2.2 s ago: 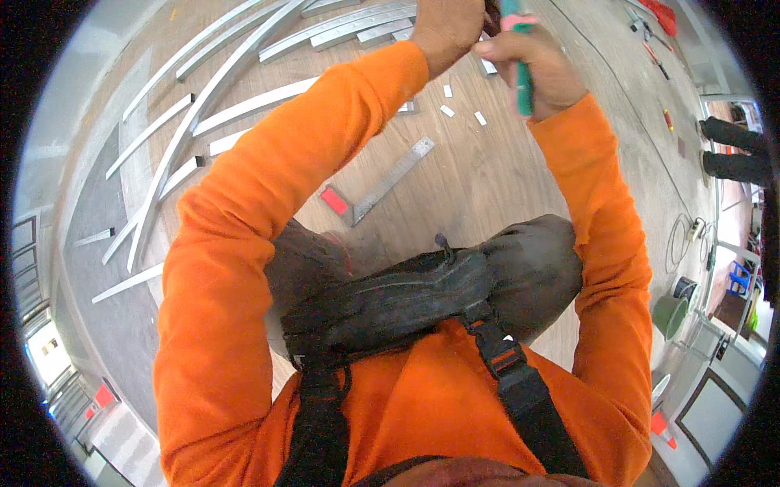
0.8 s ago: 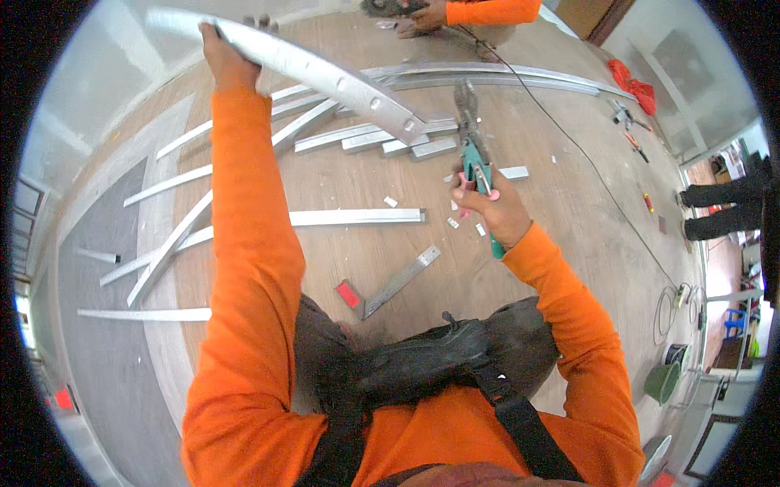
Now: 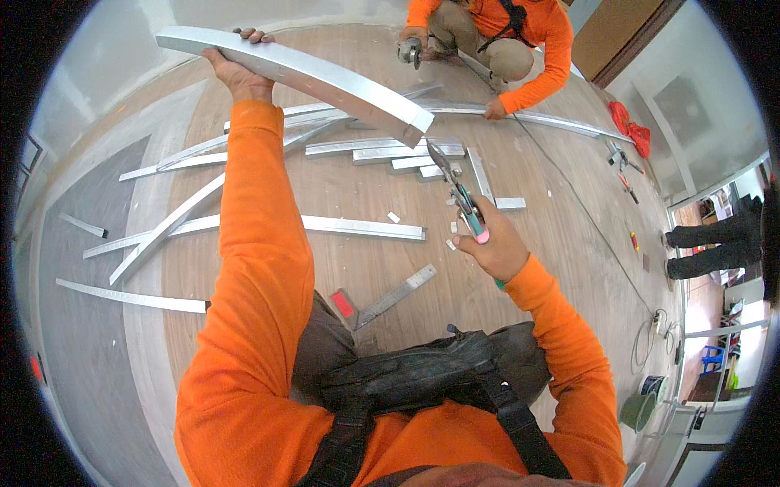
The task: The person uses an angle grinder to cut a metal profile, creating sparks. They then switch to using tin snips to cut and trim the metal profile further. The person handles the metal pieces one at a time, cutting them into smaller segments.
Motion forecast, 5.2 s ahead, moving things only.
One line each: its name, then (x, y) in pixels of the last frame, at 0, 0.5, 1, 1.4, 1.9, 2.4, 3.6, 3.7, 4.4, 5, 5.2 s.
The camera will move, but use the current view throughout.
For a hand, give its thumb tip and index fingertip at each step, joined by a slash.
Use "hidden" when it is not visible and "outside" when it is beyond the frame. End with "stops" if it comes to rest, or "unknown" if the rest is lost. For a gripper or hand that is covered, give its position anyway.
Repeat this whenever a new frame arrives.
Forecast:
green and pink tin snips: (464, 205) (461, 212) (454, 223) (451, 219) (448, 210) (444, 212) (444, 205) stops
silver square metal profile: (299, 69) (282, 71) (291, 65) (290, 68) (290, 70) (286, 70) (298, 69) (300, 69) (312, 71) (369, 86) (308, 77)
left hand: (198, 56)/(238, 33) (180, 54)/(222, 24) (169, 37)/(210, 9) (155, 43)/(196, 12) (147, 36)/(195, 6) (136, 43)/(182, 9) (151, 29)/(199, 1) (153, 28)/(201, 0) (160, 3)/outside outside outside
right hand: (456, 242)/(464, 203) (459, 254)/(455, 225) (459, 263)/(446, 234) (457, 264)/(448, 236) (452, 255)/(442, 232) (452, 254)/(440, 227) (446, 242)/(440, 223) (446, 241)/(440, 223) (448, 232)/(447, 222) (447, 237)/(446, 219) (444, 236)/(443, 211)

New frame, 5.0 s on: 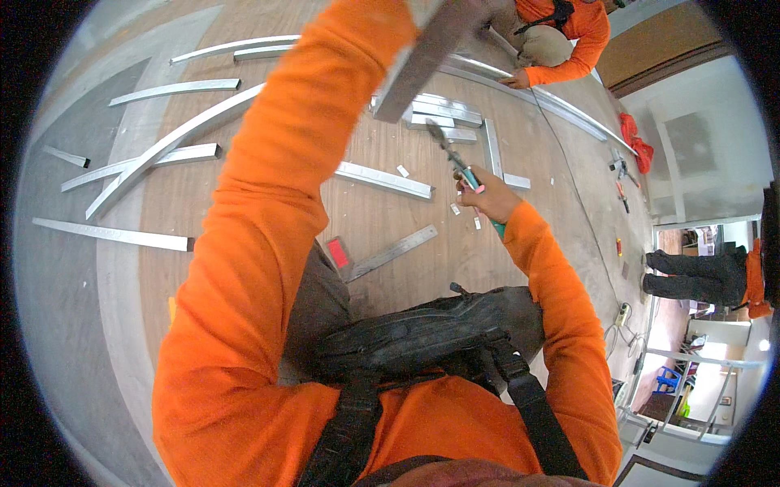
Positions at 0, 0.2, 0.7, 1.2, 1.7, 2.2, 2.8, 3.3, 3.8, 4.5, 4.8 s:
green and pink tin snips: (461, 168) (462, 163) (462, 148) (468, 150) (468, 149) (469, 148) (457, 144) (458, 150) (474, 118) (486, 120) (492, 120)
silver square metal profile: (451, 27) (353, 8) outside outside outside outside (451, 38) outside outside outside outside
right hand: (460, 199)/(460, 180) (458, 197)/(458, 172) (454, 182)/(453, 155) (461, 181)/(463, 164) (462, 178)/(464, 160) (463, 175)/(465, 158) (458, 169)/(463, 164) (446, 179)/(448, 162) (457, 161)/(456, 130) (465, 154)/(465, 125) (465, 145)/(466, 127)

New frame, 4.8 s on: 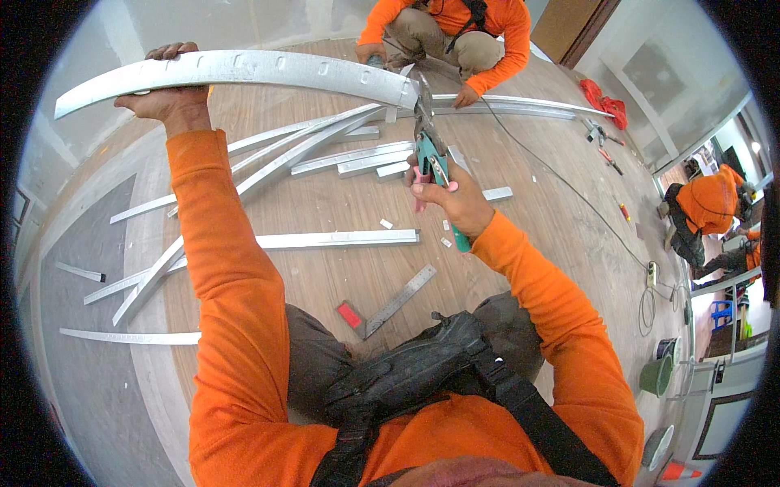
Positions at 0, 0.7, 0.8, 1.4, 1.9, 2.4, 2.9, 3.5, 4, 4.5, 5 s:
green and pink tin snips: (431, 155) (437, 154) (437, 154) (454, 147) (450, 136) (452, 131) (458, 126) (458, 130) (460, 130) (456, 131) (443, 137)
silver square metal profile: (234, 66) (237, 61) (235, 62) (218, 71) (267, 69) (277, 68) (282, 71) (285, 72) (287, 73) (297, 81) (316, 89)
left hand: (116, 109)/(148, 64) (121, 102)/(153, 59) (119, 104)/(155, 59) (134, 63)/(157, 48) (178, 65)/(193, 71) (183, 64)/(201, 70) (194, 59)/(212, 68) unknown
right hand: (414, 187)/(413, 169) (420, 184)/(419, 169) (420, 183)/(421, 171) (435, 175)/(450, 150) (426, 166)/(450, 136) (431, 160)/(452, 129) (437, 152)/(462, 125) (438, 157)/(464, 125) (444, 156)/(466, 134) (434, 171)/(435, 141) (416, 185)/(420, 140)

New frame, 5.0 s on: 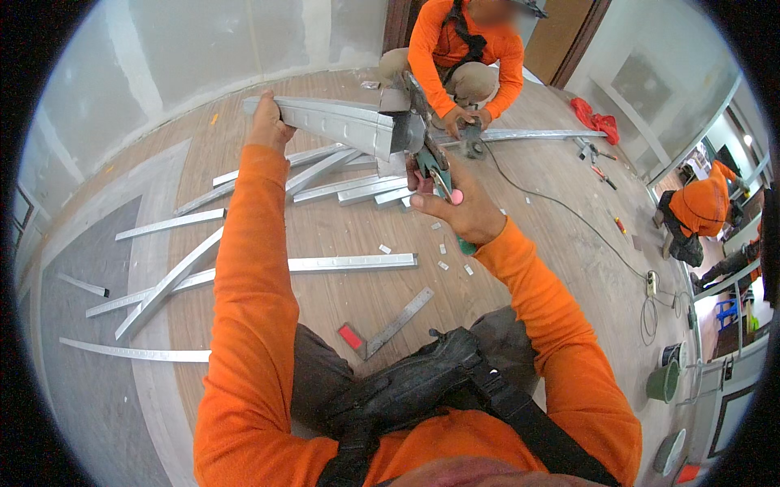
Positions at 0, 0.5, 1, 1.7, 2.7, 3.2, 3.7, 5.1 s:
green and pink tin snips: (431, 161) (439, 174) (433, 171) (428, 184) (422, 185) (463, 158) (462, 153) (438, 167)
silver square metal profile: (317, 119) (326, 103) (329, 122) (328, 132) (325, 144) (317, 117) (314, 122) (334, 131)
left hand: (269, 87)/(276, 99) (273, 81)/(282, 84) (295, 94)/(305, 95) (305, 105)/(307, 113) (302, 119)/(302, 123) (287, 114)/(293, 118) (279, 111)/(282, 117) (304, 111)/(311, 117)
right hand: (408, 205)/(411, 165) (414, 212)/(412, 182) (402, 210)/(413, 190) (419, 230)/(415, 186) (409, 225)/(414, 208) (441, 188)/(464, 155) (454, 181)/(476, 147) (421, 206)/(424, 170)

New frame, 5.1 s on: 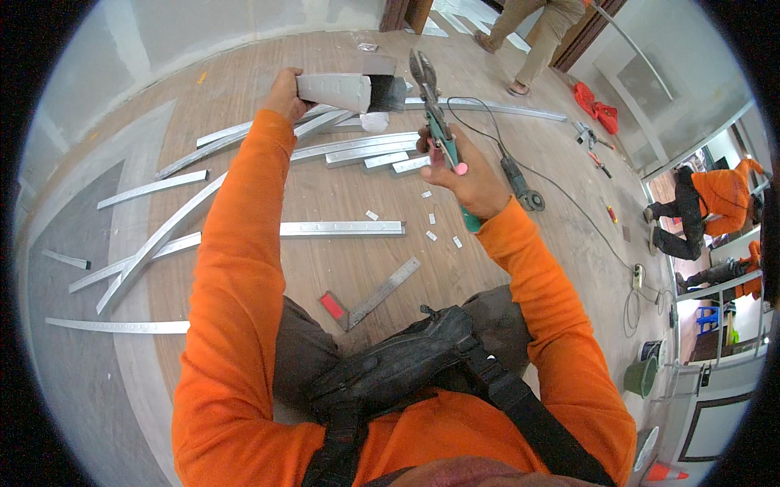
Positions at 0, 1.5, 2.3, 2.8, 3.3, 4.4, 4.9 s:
green and pink tin snips: (441, 134) (435, 156) (416, 180) (413, 182) (408, 182) (420, 165) (506, 125)
silver square metal profile: (329, 90) (336, 107) (312, 105) (319, 113) (318, 115) (305, 88) (330, 53)
left hand: (299, 68)/(306, 75) (327, 76)/(326, 83) (305, 58)/(302, 66) (318, 72)/(315, 81) (326, 76)/(322, 85) (314, 49)/(307, 42) (287, 73)/(301, 46)
right hand: (419, 174)/(425, 135) (428, 193)/(434, 142) (415, 207)/(420, 172) (408, 217)/(410, 179) (403, 219)/(405, 182) (406, 201)/(418, 159) (481, 145)/(506, 125)

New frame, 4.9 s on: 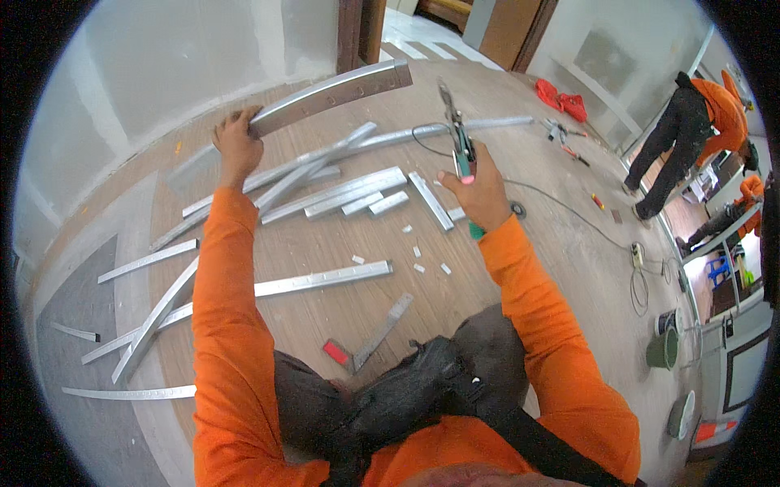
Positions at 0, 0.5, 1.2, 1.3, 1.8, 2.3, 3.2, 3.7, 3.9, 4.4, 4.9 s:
green and pink tin snips: (461, 149) (445, 185) (413, 197) (408, 205) (410, 227) (393, 226) (396, 222) (396, 217) (398, 215) (402, 227) (379, 233)
silver square metal profile: (286, 112) (279, 90) (249, 108) (252, 111) (256, 123) (244, 130) (255, 130) (294, 132) (366, 96) (251, 119) (202, 139)
left hand: (250, 139)/(258, 110) (246, 108)/(252, 81) (229, 104)/(216, 83) (207, 103)/(223, 90) (210, 94)/(224, 97) (191, 97)/(209, 100) (190, 88)/(205, 91) (253, 38)/(240, 35) (397, 81)/(333, 40) (169, 96)/(194, 76) (123, 138)/(149, 116)
right hand: (440, 175)/(462, 148) (436, 211)/(444, 179) (407, 228)/(409, 195) (404, 237)/(407, 207) (405, 258)/(404, 226) (393, 257)/(393, 237) (396, 249)/(399, 233) (396, 242)/(405, 236) (394, 234)/(405, 233) (397, 249)/(393, 240) (386, 268)/(376, 248)

